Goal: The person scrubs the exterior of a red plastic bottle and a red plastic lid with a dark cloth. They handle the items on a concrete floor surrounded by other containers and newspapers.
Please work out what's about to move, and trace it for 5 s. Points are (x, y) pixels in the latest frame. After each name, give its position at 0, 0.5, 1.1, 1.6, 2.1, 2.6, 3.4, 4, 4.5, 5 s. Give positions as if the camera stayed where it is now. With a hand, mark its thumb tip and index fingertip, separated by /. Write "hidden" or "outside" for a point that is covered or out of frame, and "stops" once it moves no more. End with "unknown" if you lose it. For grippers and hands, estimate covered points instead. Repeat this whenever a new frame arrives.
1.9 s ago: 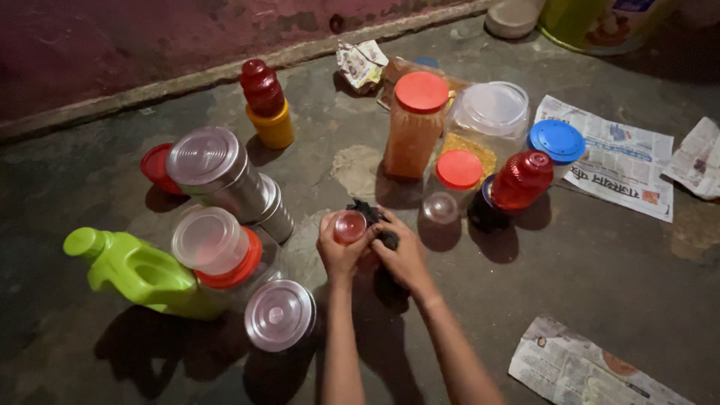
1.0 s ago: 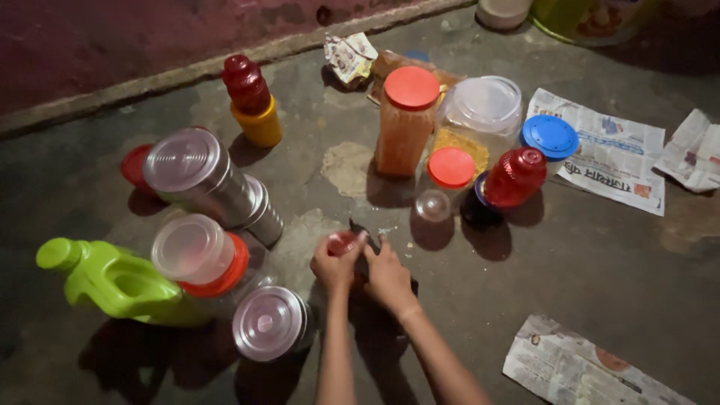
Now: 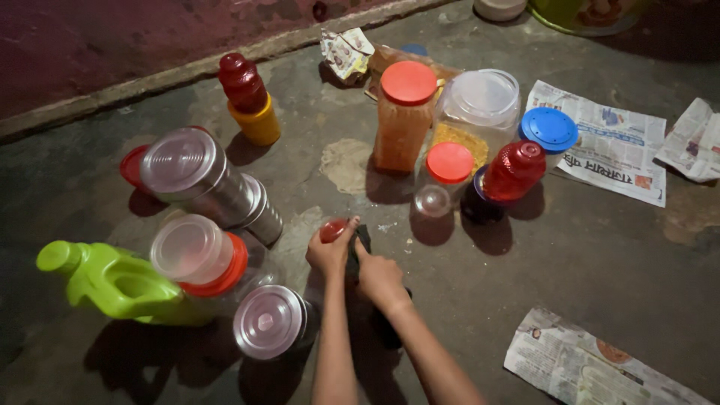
dark cloth: (360, 250) (361, 254) (359, 256) (380, 275) (362, 254) (361, 251) (365, 263) (378, 250) (370, 299) (364, 268)
left hand: (355, 219)/(336, 229) (359, 224)/(337, 232) (360, 232)/(340, 233) (349, 229)/(323, 216) (363, 223)/(344, 227) (356, 231)/(348, 233) (358, 232)/(348, 228) (351, 219)/(336, 222) (358, 223)/(342, 225) (360, 225)/(345, 225)
right hand: (365, 279)/(359, 239) (362, 270)/(361, 237) (365, 253)/(363, 250) (374, 275)/(369, 239) (355, 282)/(362, 232) (365, 278)/(361, 236) (360, 294)/(367, 239) (363, 263)/(390, 224) (355, 260)/(364, 226) (362, 238)/(369, 203)

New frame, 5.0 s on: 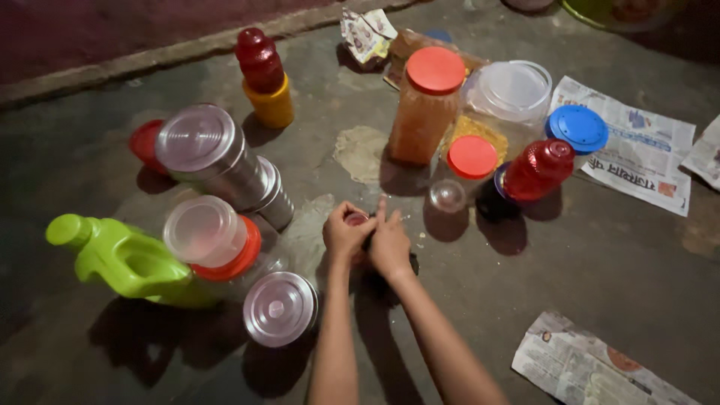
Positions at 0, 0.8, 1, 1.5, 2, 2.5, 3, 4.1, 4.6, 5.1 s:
light red translucent plastic jar: (357, 228) (338, 214) (340, 214) (345, 221) (359, 229) (395, 234) (395, 224) (480, 152) (475, 134) (475, 134)
dark cloth: (377, 261) (362, 218) (362, 210) (363, 215) (398, 254) (431, 197) (429, 229) (409, 279) (409, 279) (395, 230)
left hand: (376, 217)/(361, 217) (352, 203)/(341, 198) (354, 205)/(341, 198) (360, 218)/(343, 207) (362, 218)/(343, 211) (358, 207)/(363, 202) (365, 206)/(360, 202) (392, 171)/(355, 156) (371, 180)/(368, 177) (364, 155)/(354, 155)
right hand: (376, 231)/(385, 196) (358, 234)/(364, 219) (355, 217)/(357, 207) (366, 202)/(368, 210) (434, 230)/(424, 233) (443, 195)/(435, 182) (448, 207)/(426, 202) (446, 169)/(525, 128) (441, 181)/(482, 162) (396, 219)/(405, 197)

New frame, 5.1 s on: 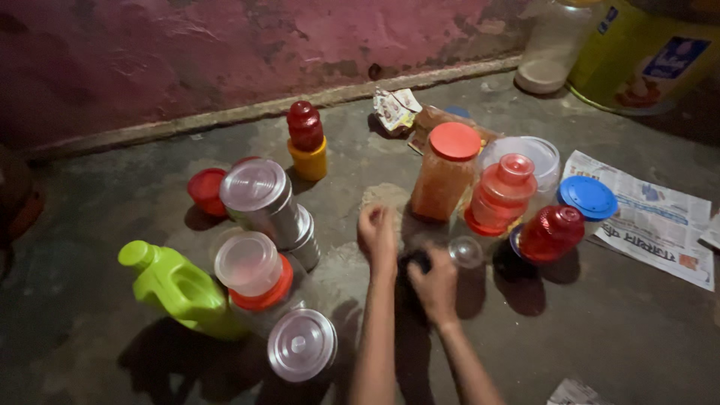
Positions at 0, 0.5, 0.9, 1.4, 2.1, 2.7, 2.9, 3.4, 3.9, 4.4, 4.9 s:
dark cloth: (414, 276) (340, 148) (354, 123) (317, 117) (302, 143) (322, 82) (306, 93) (325, 64) (392, 205) (396, 225) (400, 240)
dark red plastic jar: (305, 126) (305, 126) (305, 126) (305, 126) (302, 108) (298, 86) (286, 84) (285, 57) (359, 199) (358, 231) (374, 239)
left hand: (389, 207)/(380, 207) (309, 119)/(298, 117) (297, 124)/(291, 124) (269, 132)/(259, 130) (266, 140)/(253, 140) (285, 62)/(278, 58) (254, 37)/(305, 55) (288, 37)/(288, 24) (358, 168)/(380, 179) (371, 219)/(356, 204) (359, 213)/(377, 215)
right hand: (415, 267)/(424, 247) (358, 130)/(363, 93) (347, 87)/(342, 61) (326, 89)/(329, 78) (305, 134)/(311, 113) (351, 45)/(332, 54) (332, 82)/(332, 32) (347, 2)/(357, 5) (409, 214)/(386, 213) (399, 187)/(389, 193) (415, 244)/(399, 240)

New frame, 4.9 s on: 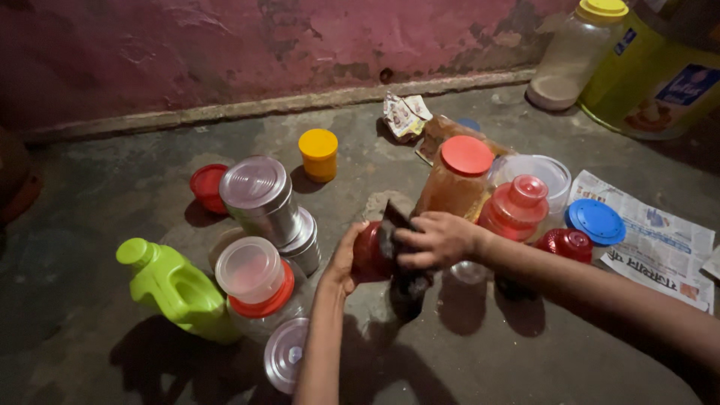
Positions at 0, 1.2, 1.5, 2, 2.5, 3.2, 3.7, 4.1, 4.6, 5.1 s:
dark cloth: (404, 261) (433, 199) (422, 202) (375, 209) (418, 243) (414, 235) (375, 220) (411, 252) (377, 216) (390, 210)
dark red plastic jar: (374, 251) (354, 235) (357, 226) (355, 228) (393, 224) (388, 220) (358, 220) (390, 245) (366, 240) (361, 225)
left hand: (361, 224)/(379, 227) (321, 231)/(355, 212) (321, 233)/(342, 215) (341, 220)/(355, 210) (364, 223)/(365, 202) (356, 221)/(368, 204) (338, 208)/(362, 196) (353, 213)/(368, 203) (333, 220)/(350, 207) (338, 213)/(355, 203)
right hand: (417, 262)/(401, 258) (458, 171)/(457, 165) (434, 178)/(426, 161) (367, 226)/(380, 197) (404, 179)/(374, 192) (410, 179)/(379, 197) (373, 231)/(389, 203) (406, 199)/(382, 217) (393, 199)/(375, 203) (381, 235)/(401, 208)

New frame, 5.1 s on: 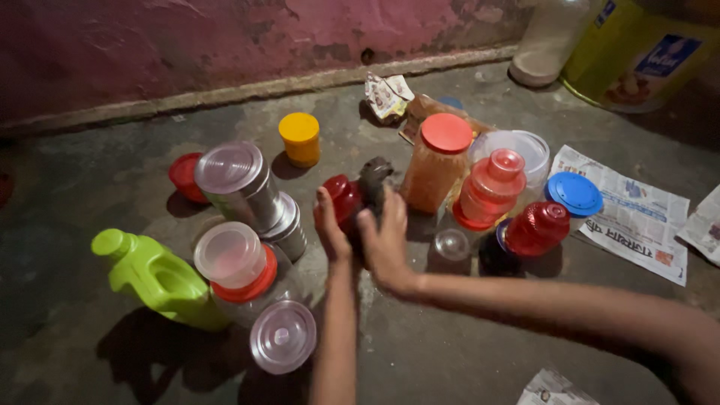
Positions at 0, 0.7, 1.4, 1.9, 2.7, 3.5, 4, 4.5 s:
dark cloth: (372, 189) (376, 196) (379, 195) (360, 197) (381, 220) (377, 185) (389, 230) (385, 238)
dark red plastic jar: (343, 205) (345, 219) (360, 223) (336, 212) (350, 204) (360, 205) (363, 223) (363, 222)
left hand: (321, 194)/(338, 184) (323, 205)/(336, 196) (316, 212)/(338, 203) (303, 207)/(329, 189) (340, 195)/(330, 195) (336, 192)/(336, 193) (341, 200)/(344, 190) (341, 205)/(343, 194)
right hand: (364, 214)/(384, 186) (371, 216)/(379, 193) (396, 188)/(386, 183) (362, 195)/(368, 176) (387, 184)/(367, 178) (389, 169)/(377, 163) (378, 179)/(358, 189) (376, 176)/(361, 189)

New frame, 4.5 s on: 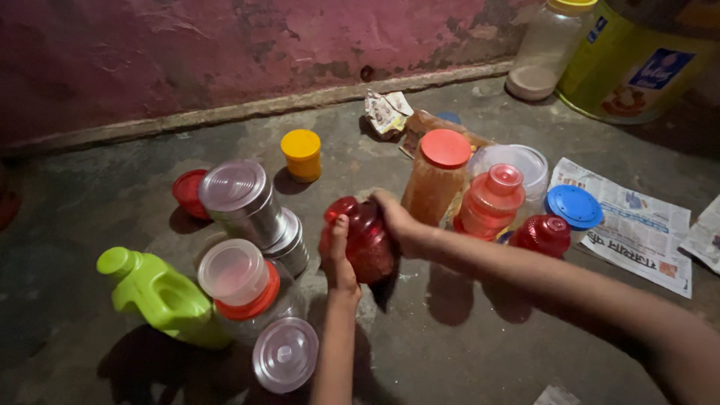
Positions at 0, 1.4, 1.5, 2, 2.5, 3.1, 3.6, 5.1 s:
dark cloth: (385, 253) (403, 257) (408, 246) (377, 274) (397, 269) (381, 271) stops
dark red plastic jar: (362, 239) (358, 234) (364, 242) (375, 263) (385, 281) hidden hidden hidden
left hand: (340, 222)/(342, 211) (388, 231)/(345, 223) (391, 240)/(348, 229) (398, 287)/(374, 259) (394, 281)/(376, 264) (393, 285)/(386, 264) (396, 295)/(378, 277) (391, 278)/(380, 263)
right hand: (375, 193)/(360, 206) (392, 218)/(397, 226) (399, 223)/(411, 214) (390, 294)/(374, 281) (391, 264)/(404, 258) (380, 305)/(375, 287) (362, 238)/(369, 250) (374, 247)/(390, 245)

